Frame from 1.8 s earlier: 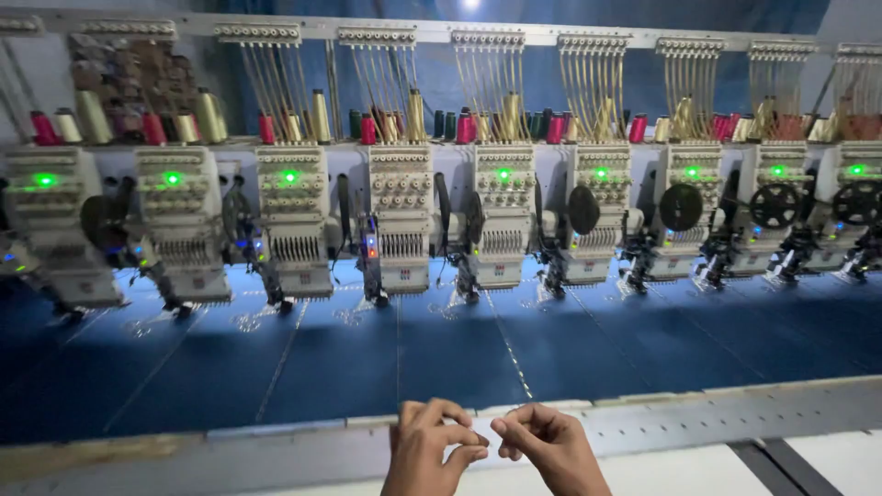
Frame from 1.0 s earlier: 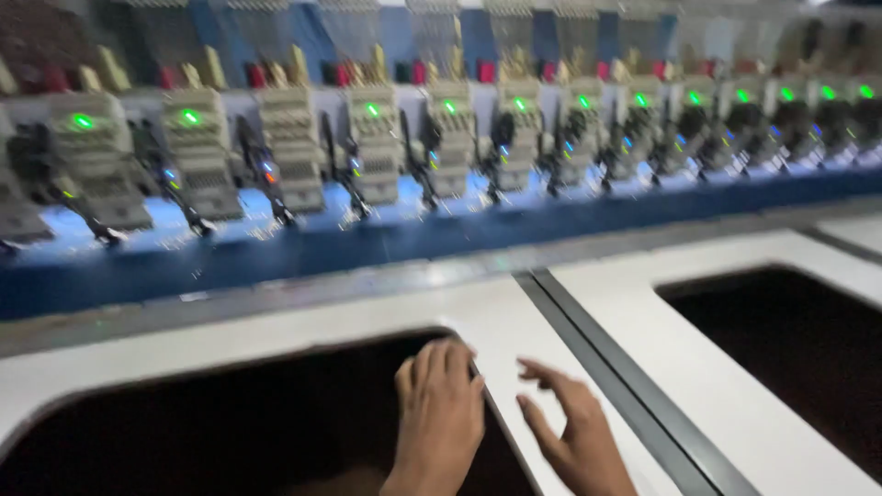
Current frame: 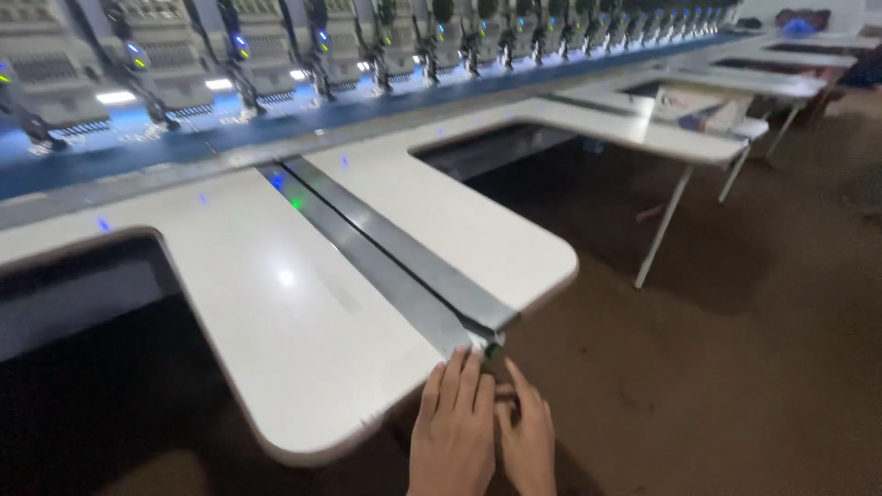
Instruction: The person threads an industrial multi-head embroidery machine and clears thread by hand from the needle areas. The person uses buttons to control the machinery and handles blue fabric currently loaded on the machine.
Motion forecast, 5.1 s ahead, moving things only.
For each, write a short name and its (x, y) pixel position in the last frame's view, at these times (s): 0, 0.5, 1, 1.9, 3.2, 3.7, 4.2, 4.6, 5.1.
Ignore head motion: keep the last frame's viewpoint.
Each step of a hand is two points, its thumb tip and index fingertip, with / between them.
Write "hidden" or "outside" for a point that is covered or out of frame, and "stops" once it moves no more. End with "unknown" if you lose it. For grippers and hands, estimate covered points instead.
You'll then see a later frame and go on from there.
left hand: (493, 401)/(490, 379) (487, 392)/(490, 400) (393, 14)/outside (59, 151)/(1, 101) unknown
right hand: (504, 401)/(506, 362) (517, 375)/(505, 343) outside (76, 94)/(86, 105) unknown

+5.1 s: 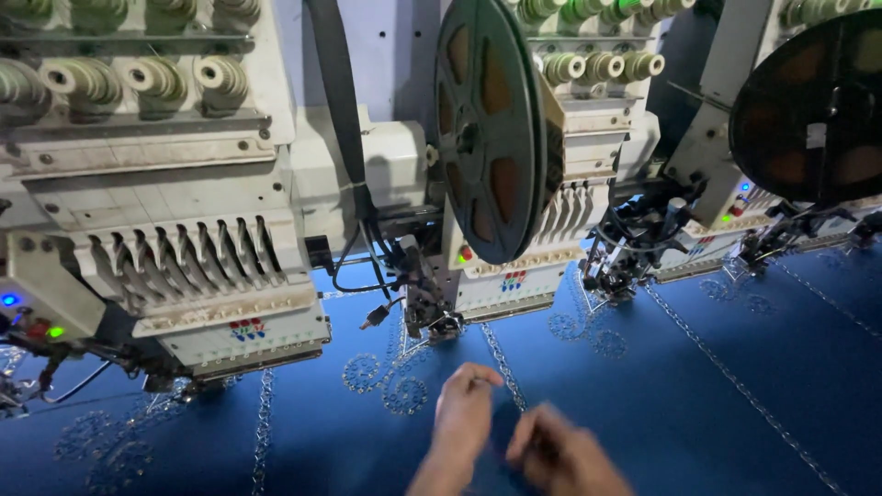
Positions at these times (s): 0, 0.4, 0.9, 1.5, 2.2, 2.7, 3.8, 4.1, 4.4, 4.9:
left hand: (478, 389)/(502, 386) (504, 439)/(514, 461) (507, 475)/outside unknown
right hand: (532, 418)/(516, 449) (523, 302)/(504, 297) (532, 355)/(502, 352) unknown

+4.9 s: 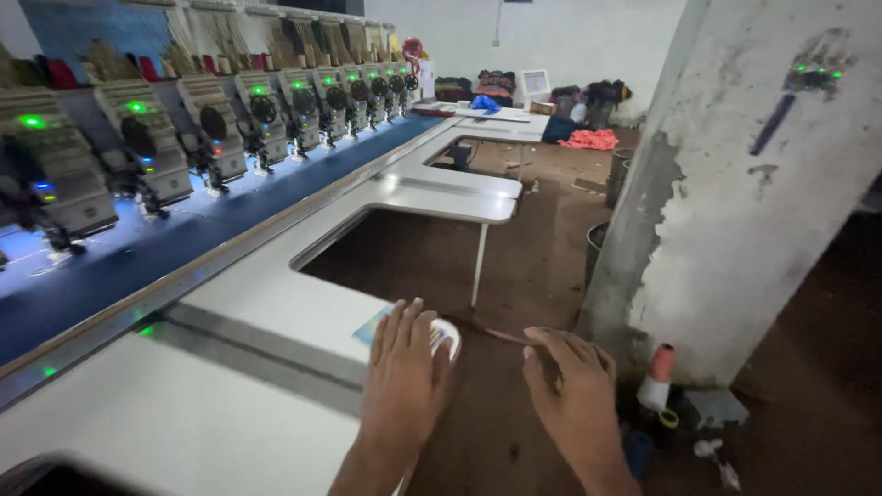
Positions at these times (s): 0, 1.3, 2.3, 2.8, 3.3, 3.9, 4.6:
thin embroidery thread: hidden hidden hidden hidden hidden (160, 155) (180, 188)
left hand: (447, 340)/(435, 318) (353, 180)/(341, 178) (206, 193)/(198, 192) (178, 192)/(174, 194) (177, 178)/(178, 180) (176, 180)/(176, 181) (181, 187)/(181, 186)
right hand: (530, 355)/(525, 334) (376, 183)/(369, 180) (210, 185)/(208, 187) (167, 160)/(163, 155) (199, 217)/(198, 217) (164, 155)/(162, 156) (190, 193)/(182, 194)

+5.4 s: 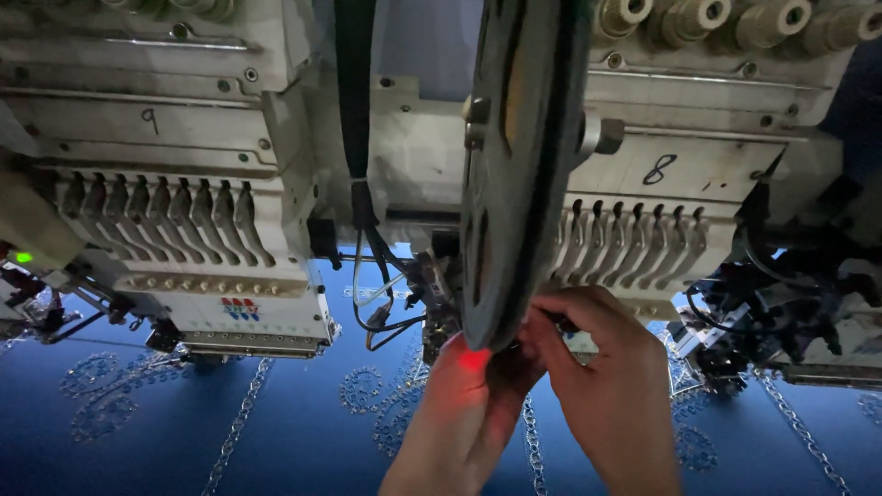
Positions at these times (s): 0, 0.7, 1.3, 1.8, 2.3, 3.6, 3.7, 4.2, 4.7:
thin embroidery thread: (525, 331) (517, 333) (493, 372) (498, 364) (499, 354) (488, 419) (499, 446) (486, 415) (477, 411)
left hand: (520, 324)/(523, 328) (511, 314)/(506, 325) (505, 386)/(511, 407) (490, 375)/(500, 385) (488, 363)/(491, 371) outside (478, 481)/(480, 495) (494, 424)/(494, 427) (477, 402)/(478, 405)
right hand: (540, 323)/(530, 307) (535, 314)/(533, 316) (536, 425)/(499, 367) (508, 367)/(505, 363) (513, 352)/(509, 341) (496, 422)/(493, 427) (507, 444)/(510, 457) outside/(483, 409) (486, 424)/(477, 427)

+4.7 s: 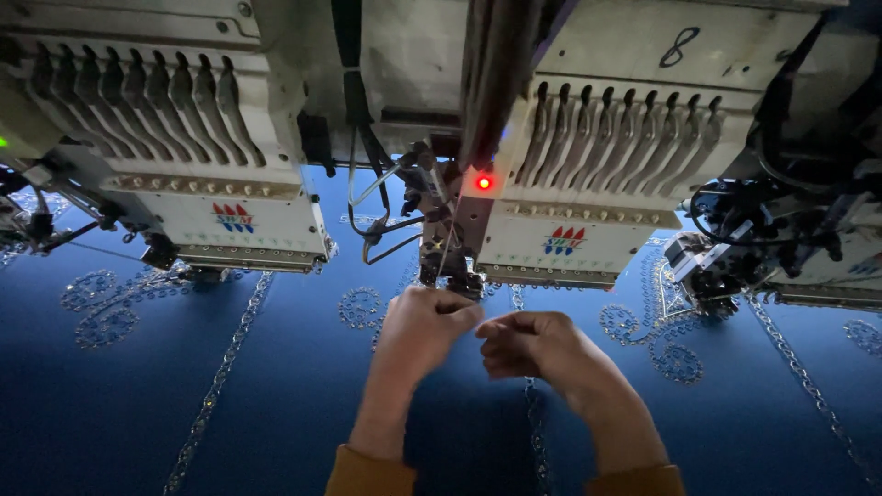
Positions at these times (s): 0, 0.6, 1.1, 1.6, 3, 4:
thin embroidery thread: (480, 322) (485, 312) (485, 312) (487, 290) stops
left hand: (480, 312)/(480, 317) (481, 288)/(484, 344) (475, 311)/(481, 312) (476, 288)/(478, 295) (476, 302)/(479, 279) (476, 303)/(480, 279)
right hand: (488, 333)/(479, 338) (501, 324)/(487, 326) (495, 323)/(486, 324) (496, 305)/(491, 309) stops

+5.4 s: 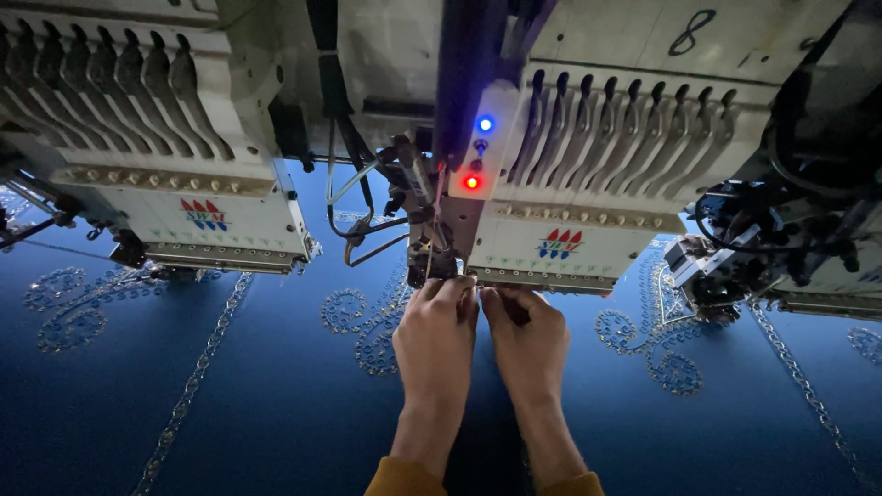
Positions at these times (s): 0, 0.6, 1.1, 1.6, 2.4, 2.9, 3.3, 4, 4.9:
thin embroidery thread: (478, 285) (475, 289) (441, 305) (426, 318) (447, 319) (455, 311) (482, 313) (543, 290) (534, 287)
left hand: (471, 297)/(469, 283) (471, 296)/(468, 290) (383, 305)/(390, 298) (370, 373)/(383, 380) (415, 355)/(397, 373) (433, 344)/(439, 371) (466, 368)/(460, 389) (464, 335)/(475, 353) (452, 323)/(462, 344)
right hand: (486, 295)/(483, 292) (489, 291)/(484, 289) (509, 327)/(484, 300) (495, 323)/(481, 285) (492, 315)/(469, 295) (500, 312)/(477, 296) (493, 302)/(481, 292) (569, 296)/(568, 297) (548, 294)/(543, 310)

